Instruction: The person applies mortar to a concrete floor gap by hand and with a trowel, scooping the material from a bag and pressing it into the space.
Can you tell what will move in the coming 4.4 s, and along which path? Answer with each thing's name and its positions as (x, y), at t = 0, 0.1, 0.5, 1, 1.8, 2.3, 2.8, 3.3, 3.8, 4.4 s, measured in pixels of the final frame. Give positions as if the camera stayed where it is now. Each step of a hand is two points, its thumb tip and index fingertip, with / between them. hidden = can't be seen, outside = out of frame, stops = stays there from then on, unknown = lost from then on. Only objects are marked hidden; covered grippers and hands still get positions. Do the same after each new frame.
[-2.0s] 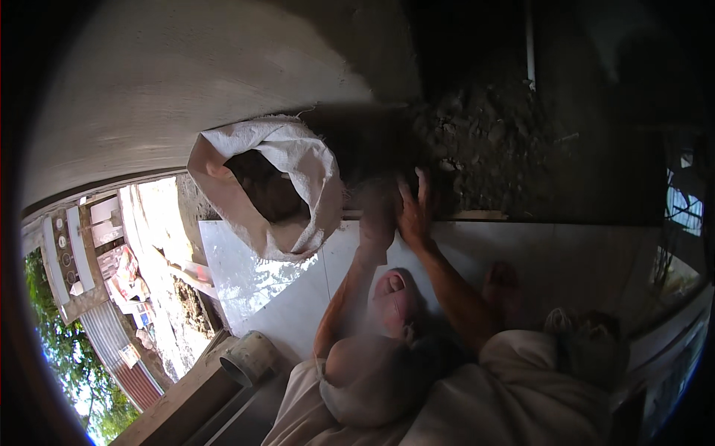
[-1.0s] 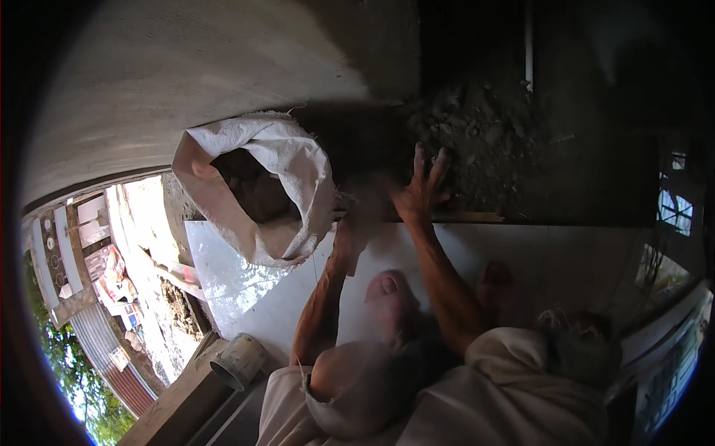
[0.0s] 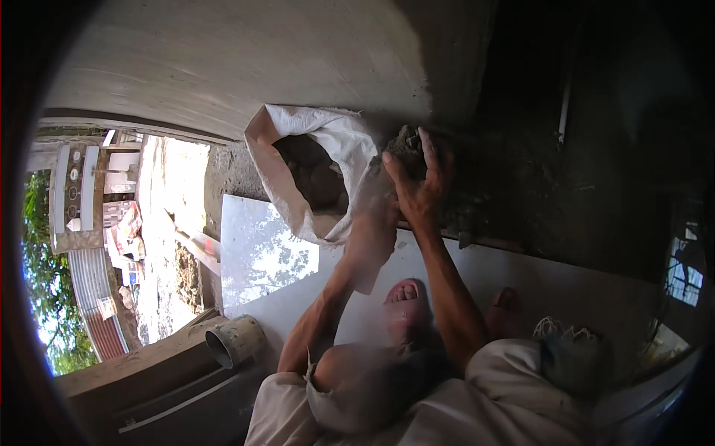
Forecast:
trowel with orange handle: (380, 195) (353, 200) (304, 194) (331, 198) (394, 197) (391, 204) (405, 207) (452, 202) (413, 196) (295, 183)
left hand: (392, 209)/(389, 206) (362, 204)/(361, 208) (300, 202)/(297, 205) (343, 246)/(333, 236) (421, 219)/(421, 206) (398, 214)/(396, 204) (411, 219)/(414, 209) (469, 211)/(468, 205) (411, 213)/(413, 188) (304, 198)/(298, 197)
right hand: (384, 157)/(418, 129) (346, 152)/(380, 117) (278, 159)/(292, 132) (515, 161)/(521, 164) (525, 157)/(542, 150) (532, 180)/(554, 178) (501, 186)/(523, 184) (490, 179)/(510, 184) (464, 166)/(466, 163) (325, 145)/(338, 134)

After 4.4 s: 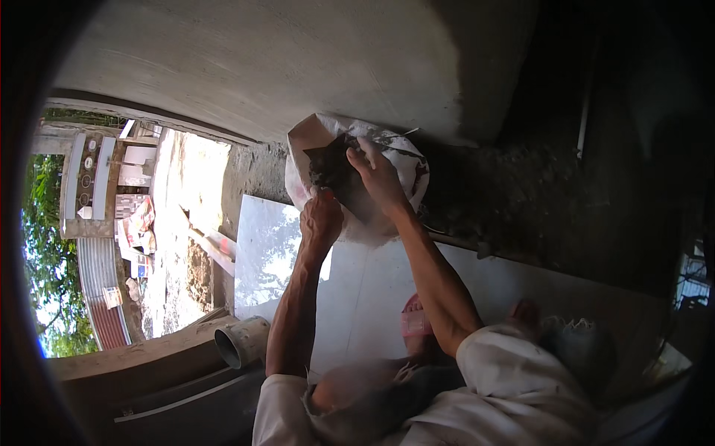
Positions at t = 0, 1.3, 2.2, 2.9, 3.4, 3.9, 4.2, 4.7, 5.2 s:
trowel with orange handle: (325, 184) (426, 234) (435, 285) (425, 280) (420, 282) (428, 278) (472, 217) (519, 157) (505, 189)
thin wooden strip: (452, 241) (452, 241) (466, 244) (597, 211) (632, 148) (633, 158) stops
left hand: (333, 199)/(327, 198) (413, 267)/(411, 257) (415, 299)/(420, 288) (411, 295)/(410, 280) (400, 299)/(399, 284) (401, 300)/(398, 290) (438, 258)/(439, 233) (510, 180)/(500, 169) (496, 213)/(488, 200)
right hand: (360, 147)/(372, 139) (545, 168)/(545, 149) (519, 263)/(524, 251) (600, 296)/(599, 289) (625, 194)/(630, 191) (602, 194)/(611, 188) (580, 175)/(589, 167) (563, 160)/(574, 150) (537, 184)/(544, 176)

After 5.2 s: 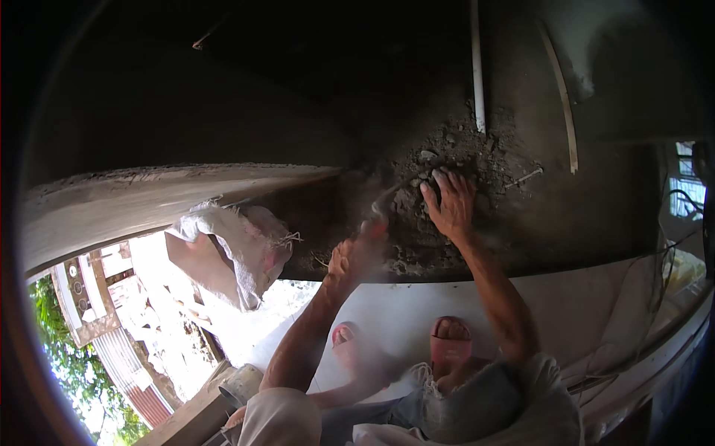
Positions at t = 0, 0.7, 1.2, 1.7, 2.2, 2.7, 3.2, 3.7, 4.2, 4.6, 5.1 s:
trowel with orange handle: (380, 212) (291, 317) (302, 321) stops
left hand: (378, 240)/(367, 228) (315, 330)/(313, 334) (347, 259)/(323, 248) (390, 205)/(370, 206) (349, 219)/(355, 203) (170, 284)/(175, 253) (300, 255)/(296, 244) (345, 185)/(330, 178) (359, 186)/(342, 180) (340, 210)/(334, 200) (355, 193)/(357, 184)
right hand: (423, 187)/(433, 172) (455, 197)/(472, 177) (423, 207)/(447, 178) (403, 211)/(419, 187) (370, 215)/(385, 194) (167, 274)/(173, 247) (423, 187)/(432, 170) (394, 167)/(406, 151) (374, 171)/(375, 156) (388, 192)/(392, 167) (370, 201)/(373, 177)

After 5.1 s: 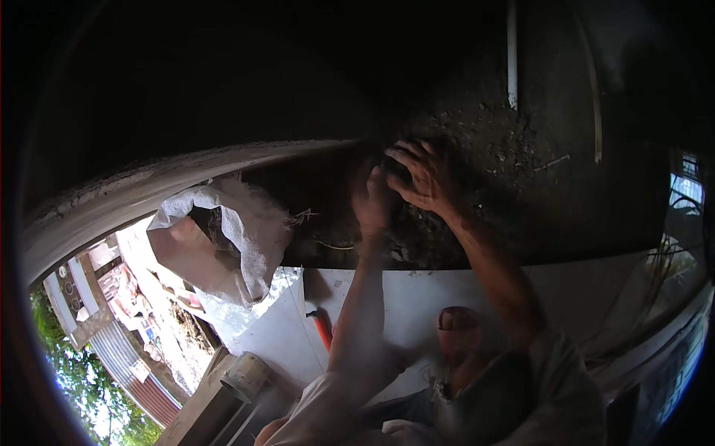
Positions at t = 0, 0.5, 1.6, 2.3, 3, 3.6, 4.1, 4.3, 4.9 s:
left hand: (374, 168)/(373, 156) (344, 197)/(355, 179) (366, 249)/(343, 232) (408, 213)/(399, 204) (173, 255)/(164, 241) (403, 280)/(376, 252) (365, 225)/(333, 213) (386, 228)/(357, 224) (402, 260)/(375, 233)
right hand: (390, 177)/(394, 149) (377, 179)/(367, 174) (476, 223)/(510, 193) (419, 209)/(431, 190) (157, 274)/(157, 243) (464, 287)/(476, 244) (497, 232)/(526, 214) (483, 241)/(517, 226) (476, 258)/(475, 223)

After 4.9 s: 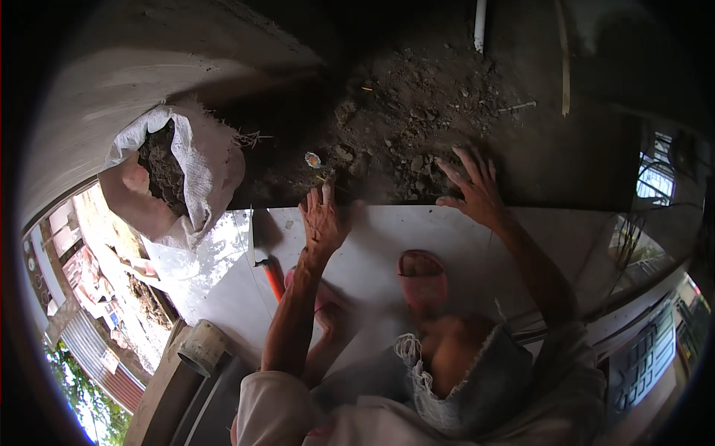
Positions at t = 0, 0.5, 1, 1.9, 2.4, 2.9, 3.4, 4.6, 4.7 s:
left hand: (358, 201)/(330, 172) (390, 197)/(352, 168) (349, 154)/(309, 132) (319, 141)/(337, 122) (118, 190)/(127, 160) (338, 206)/(336, 197) (363, 196)/(372, 186) (347, 110)/(322, 92) (344, 106)/(320, 89)
right hand: (438, 200)/(436, 161) (415, 192)/(390, 180) (391, 154)/(394, 115) (382, 115)/(367, 116) (121, 149)/(133, 140) (413, 196)/(408, 166) (387, 207)/(387, 196) (415, 86)/(421, 64) (411, 77)/(418, 57)

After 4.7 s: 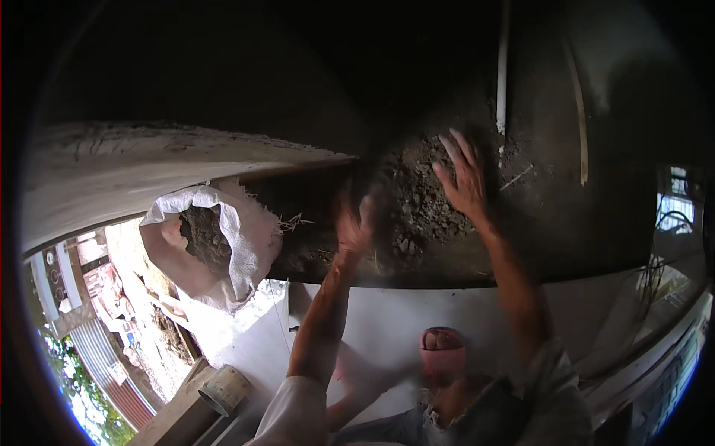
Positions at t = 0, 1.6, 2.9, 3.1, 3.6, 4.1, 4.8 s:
left hand: (374, 195)/(352, 175) (204, 271)/(185, 263) (347, 219)/(321, 203) (370, 215)/(357, 201) (341, 233)/(354, 211) (150, 255)/(162, 238) (390, 272)/(394, 267)
right hand: (434, 167)/(441, 143) (332, 254)/(325, 210) (439, 211)/(453, 177) (396, 212)/(410, 183) (398, 205)/(372, 200) (173, 270)/(170, 237) (421, 277)/(399, 255)

